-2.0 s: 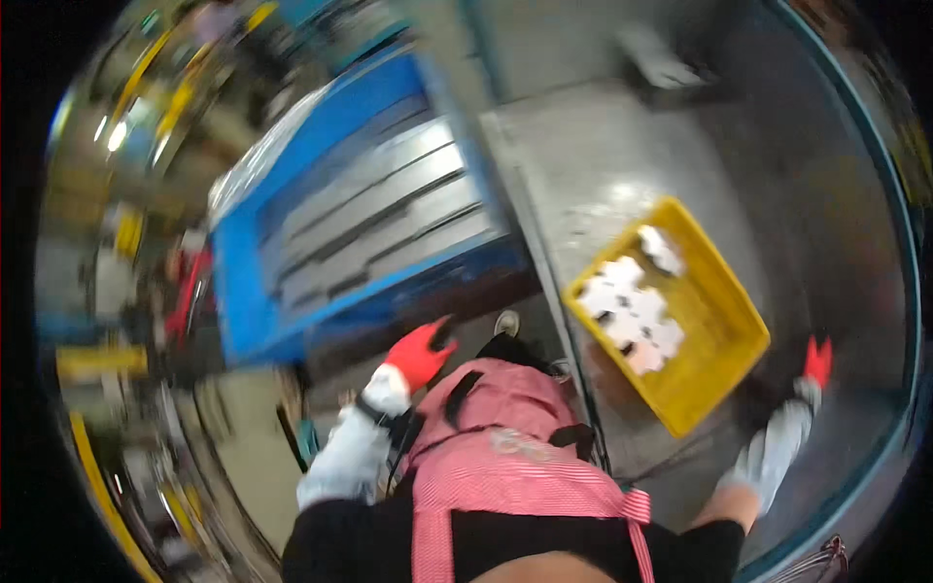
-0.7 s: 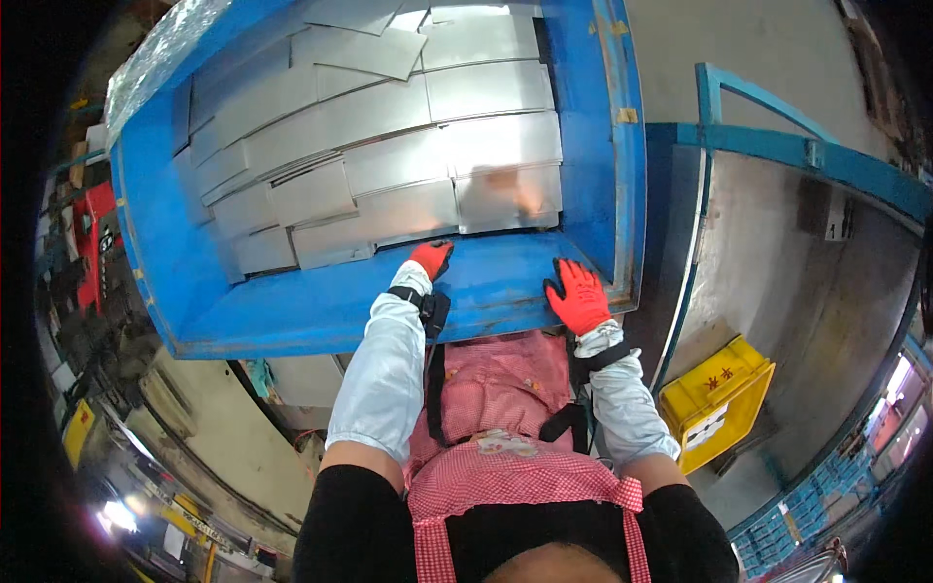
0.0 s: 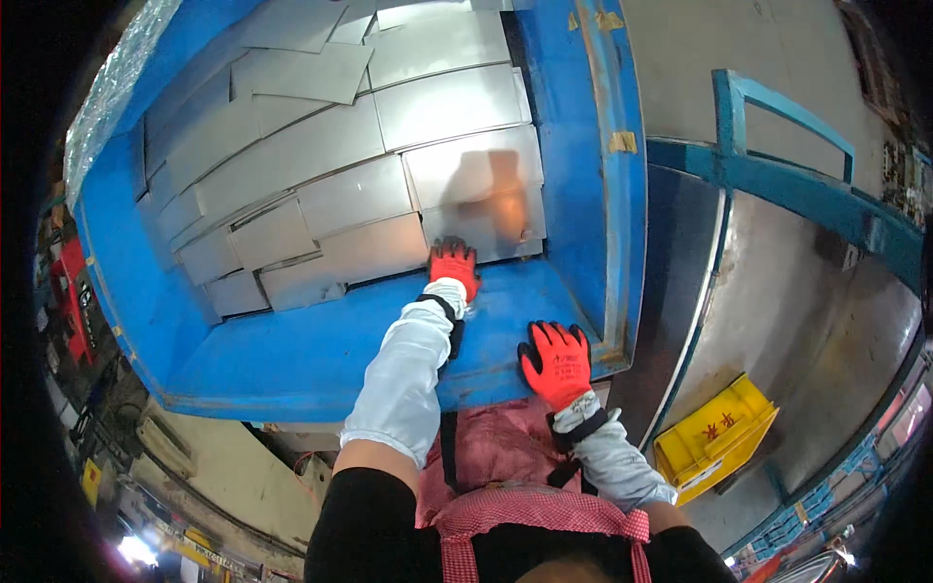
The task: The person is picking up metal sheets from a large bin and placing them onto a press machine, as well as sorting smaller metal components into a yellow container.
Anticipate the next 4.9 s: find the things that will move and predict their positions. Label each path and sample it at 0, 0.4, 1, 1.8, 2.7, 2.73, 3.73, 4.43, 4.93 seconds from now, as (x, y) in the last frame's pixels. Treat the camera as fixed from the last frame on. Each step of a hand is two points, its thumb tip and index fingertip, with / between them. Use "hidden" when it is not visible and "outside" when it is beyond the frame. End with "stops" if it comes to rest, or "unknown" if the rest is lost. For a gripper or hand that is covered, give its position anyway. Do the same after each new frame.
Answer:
stack of metal sheets: (472, 168) (472, 168) (472, 168) (476, 168) (478, 168) (476, 167) (468, 170) (475, 198) (481, 171)
left hand: (479, 280)/(471, 248) (495, 220)/(487, 218) (435, 197)/(437, 204) (396, 254)/(397, 250) (413, 247)/(411, 237) (412, 240)/(411, 233) (435, 187)/(433, 197) (448, 235)/(441, 226) (453, 184)/(450, 186)
right hand: (525, 352)/(538, 326) (525, 354)/(538, 327) (528, 356)/(540, 327) (424, 214)/(414, 205) (422, 222)/(421, 216) (423, 221)/(421, 215) (441, 268)/(427, 246) (527, 200)/(519, 218) (525, 182)/(512, 185)

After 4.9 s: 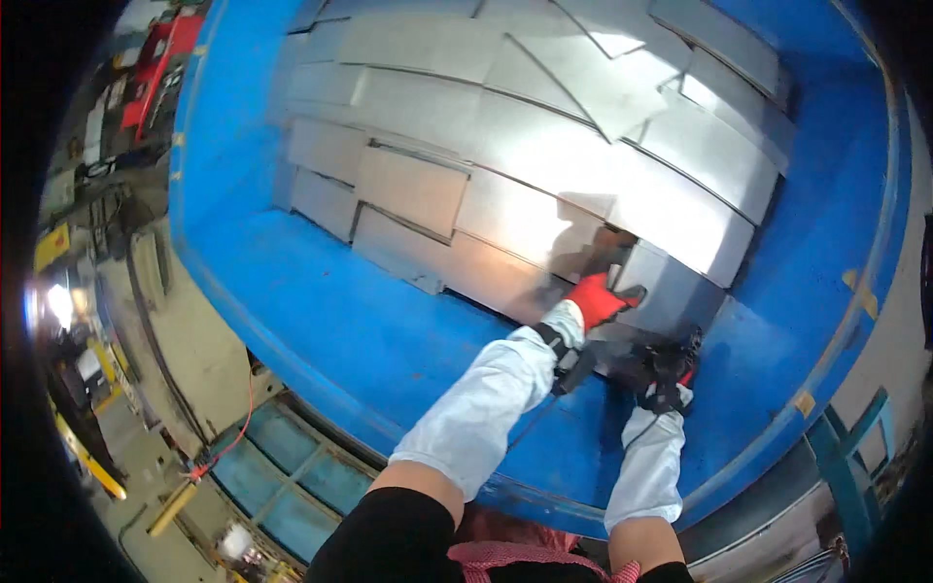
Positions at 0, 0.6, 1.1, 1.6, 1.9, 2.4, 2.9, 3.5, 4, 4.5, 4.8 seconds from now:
stack of metal sheets: (663, 299) (622, 394) (473, 514) (488, 534) (404, 545) (310, 525) (234, 460) (161, 429) (138, 402) (145, 398) (145, 397)
left hand: (640, 299)/(629, 291) (573, 433)/(566, 404) (376, 547)/(384, 523) outside/(401, 558) (349, 582)/(347, 561) (299, 550)/(299, 535) (227, 490)/(229, 476) (168, 458)/(171, 450) (142, 424)/(146, 419) (155, 425)/(152, 427) (153, 426)/(151, 429)
right hand: (686, 334)/(673, 327) (663, 449)/(641, 434) (583, 527)/(592, 503) (581, 569)/(599, 541) (460, 576)/(469, 553) (298, 523)/(302, 517) (216, 435)/(215, 420) (139, 402)/(140, 401) (122, 377)/(123, 377) (141, 384)/(131, 366) (133, 380)/(130, 364)

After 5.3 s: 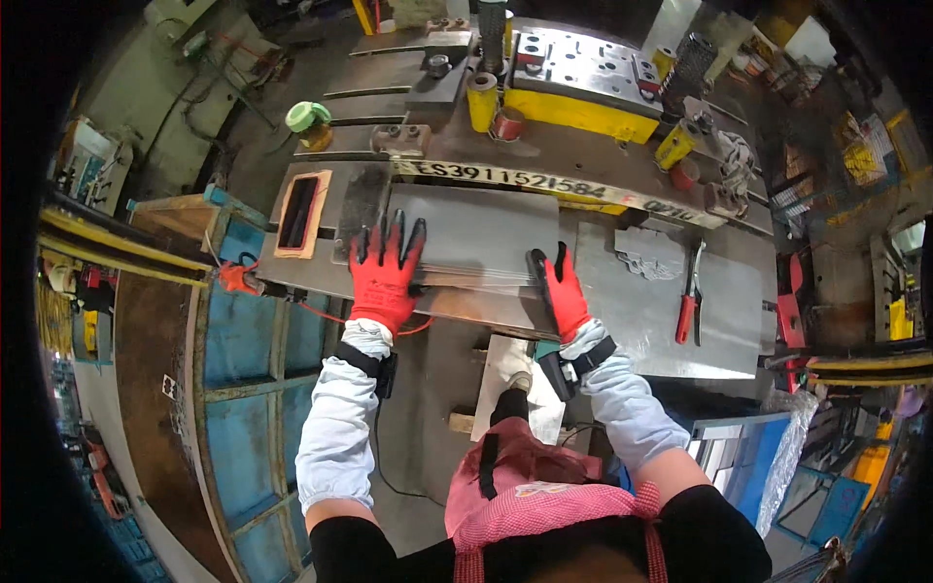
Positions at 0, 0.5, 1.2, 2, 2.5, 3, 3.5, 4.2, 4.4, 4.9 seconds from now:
left hand: (421, 291)/(421, 231) (413, 279)/(406, 220) (644, 500)/(683, 487) (651, 526)/(673, 514) (641, 496)/(653, 477) (649, 502)/(660, 483) (645, 549)/(656, 538) stops
right hand: (542, 258)/(560, 243) (566, 340)/(581, 311) (557, 581)/(553, 578) outside/(473, 575) outside outside outside (612, 529)/(620, 521) stops

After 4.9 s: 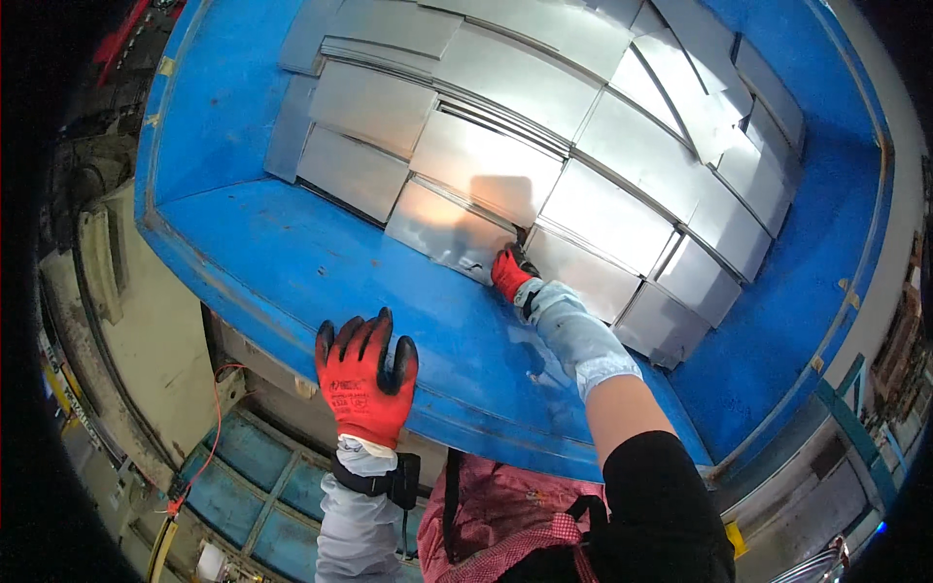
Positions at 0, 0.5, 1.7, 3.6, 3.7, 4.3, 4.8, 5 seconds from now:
stack of metal sheets: (580, 274) (583, 273) (600, 291) (610, 354) (619, 370) (589, 507) outside outside
left hand: (401, 346)/(389, 313) (404, 345)/(388, 315) (568, 280)/(556, 267) (591, 355)/(577, 349) (610, 381)/(590, 373) (525, 570)/(521, 537) outside outside
right hand: (499, 273)/(492, 256) (503, 277)/(500, 264) (563, 381)/(559, 361) (674, 338)/(658, 335) (691, 347)/(673, 341) (676, 497)/(689, 473) (595, 553)/(596, 538) outside/(522, 571)

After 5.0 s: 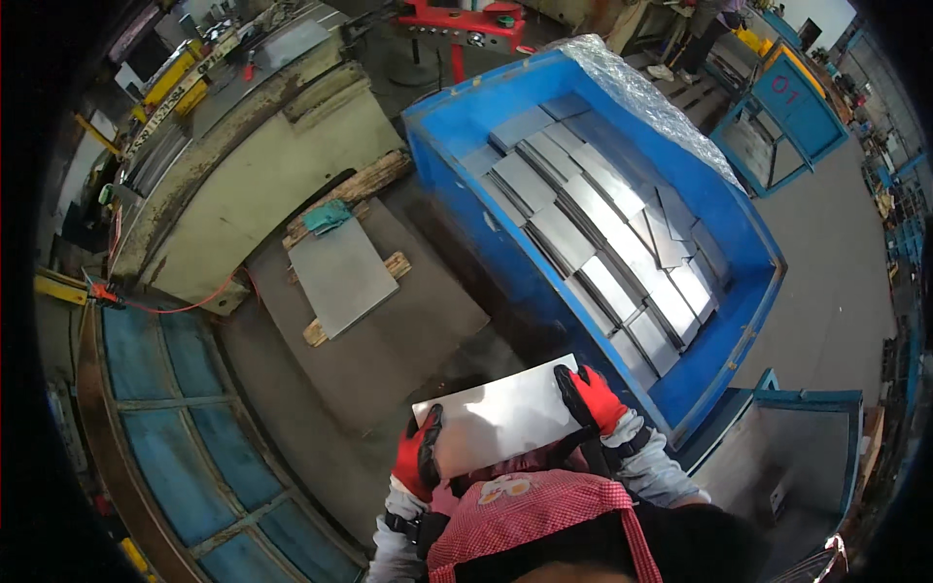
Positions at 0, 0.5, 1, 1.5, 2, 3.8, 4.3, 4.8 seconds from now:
stack of metal sheets: (500, 417) (361, 461) (292, 402) (243, 267) (211, 191) (170, 155) (163, 153) (163, 153)
left hand: (443, 416)/(446, 408) (314, 463)/(325, 461) (278, 427)/(269, 407) (217, 292)/(229, 292) (190, 207)/(202, 215) (124, 178)/(118, 188) stops
right hand: (566, 379)/(574, 372) (434, 427)/(414, 407) (345, 360)/(342, 343) (317, 225)/(323, 229) (268, 159)/(277, 159) (201, 125)/(204, 116) (198, 122)/(197, 115) (284, 83)/(290, 83)

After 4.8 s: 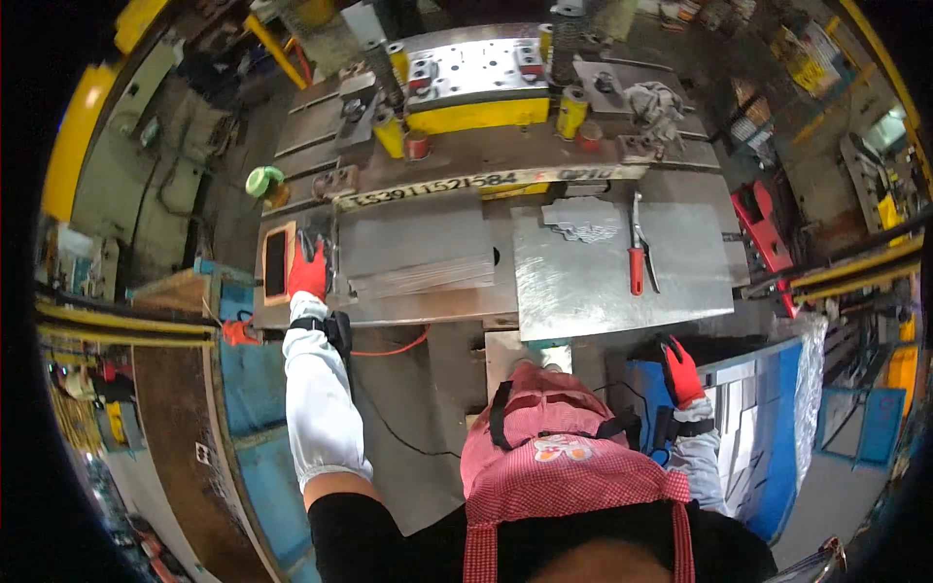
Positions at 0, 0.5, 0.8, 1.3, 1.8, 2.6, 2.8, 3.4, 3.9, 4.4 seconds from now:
left hand: (320, 241)/(298, 231) (297, 252)/(278, 236) (453, 280)/(437, 244) (614, 362)/(635, 343) (605, 408)/(621, 399) (634, 506)/(646, 490) (643, 518)/(657, 505) (681, 517)/(690, 505) (679, 492)/(683, 479) (675, 528)/(683, 519)
right hand: (666, 352)/(664, 338) (682, 469)/(674, 467) (665, 488)/(654, 482) (609, 527)/(599, 515) (545, 570)/(535, 556) outside/(583, 582) outside outside outside (662, 573)/(667, 569)

